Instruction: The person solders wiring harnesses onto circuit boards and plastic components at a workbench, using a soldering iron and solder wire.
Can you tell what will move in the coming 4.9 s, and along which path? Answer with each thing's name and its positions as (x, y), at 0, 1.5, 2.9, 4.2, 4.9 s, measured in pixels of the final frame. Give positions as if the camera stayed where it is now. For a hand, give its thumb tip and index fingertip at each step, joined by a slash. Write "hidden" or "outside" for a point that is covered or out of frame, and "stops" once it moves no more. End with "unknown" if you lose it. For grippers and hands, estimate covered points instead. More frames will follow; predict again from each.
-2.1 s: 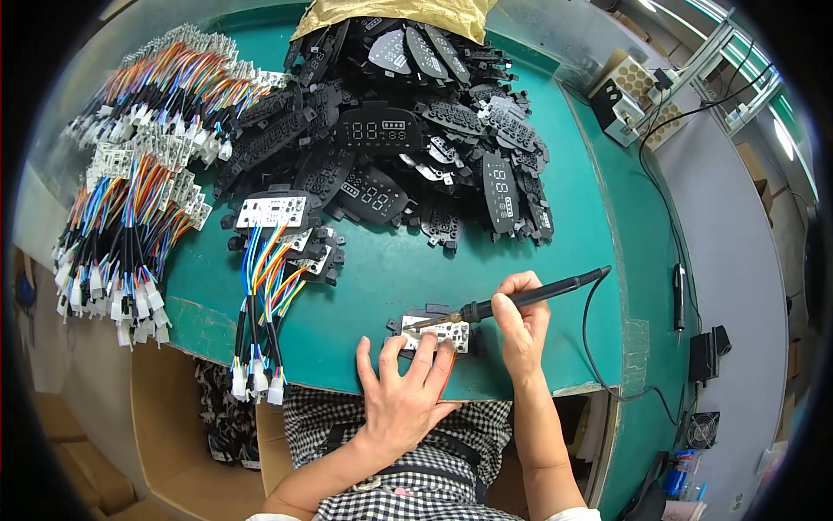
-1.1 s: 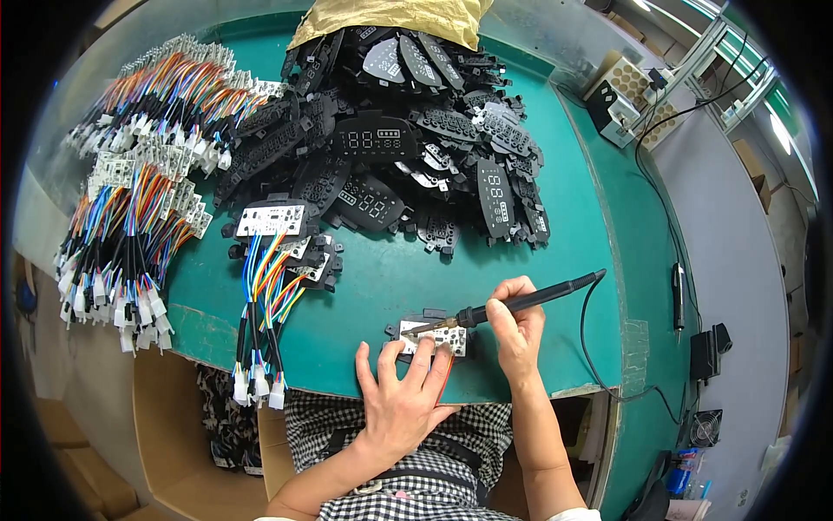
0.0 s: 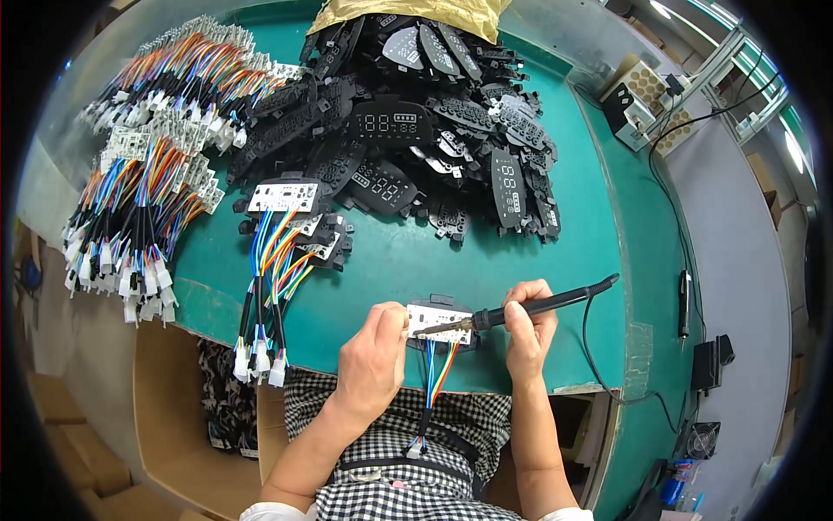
black soldering iron: (521, 310) (520, 309) (587, 291) (601, 305) (600, 304)
wired circuit board in black housing: (439, 324) hidden (286, 199) stops
black plastic display panel: (391, 124) (391, 124) (391, 124) (456, 188) (448, 200)
right hand: (509, 304)/(515, 300) (505, 304)/(512, 302) (607, 285)/(600, 289) (618, 299)/(612, 303) (617, 300)/(610, 303)

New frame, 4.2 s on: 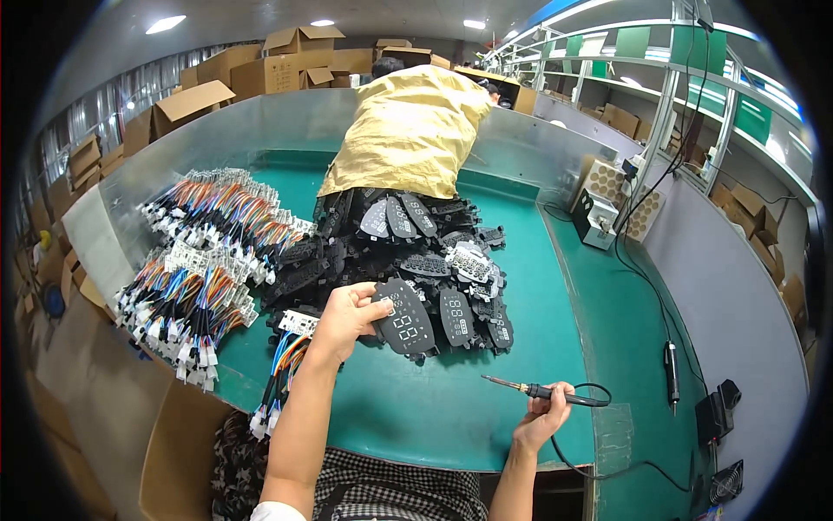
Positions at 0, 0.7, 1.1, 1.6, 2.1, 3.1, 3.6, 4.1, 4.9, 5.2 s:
black soldering iron: (547, 393) (547, 392) (559, 390) (516, 393) (537, 388) (489, 402) (488, 402) (487, 402) (521, 397) (519, 395)
black plastic display panel: (404, 319) (404, 328) (400, 349) (470, 430) (418, 423) stops
left hand: (390, 305)/(395, 291) (396, 330)/(385, 315) (397, 355)/(390, 343) (474, 432)/(479, 419) (384, 432)/(417, 420) (392, 435)/(393, 389) (392, 435)/(393, 388) (392, 434)/(393, 388) (166, 301)/(159, 273) (176, 270)/(188, 253)
right hand: (562, 385)/(558, 390) (562, 386)/(557, 390) (568, 386)/(563, 388) (508, 379)/(520, 371) (547, 381)/(546, 384) (478, 399)/(484, 398) (477, 398)/(484, 398) (476, 399)/(484, 397) (535, 385)/(535, 384) (534, 380)/(533, 381)

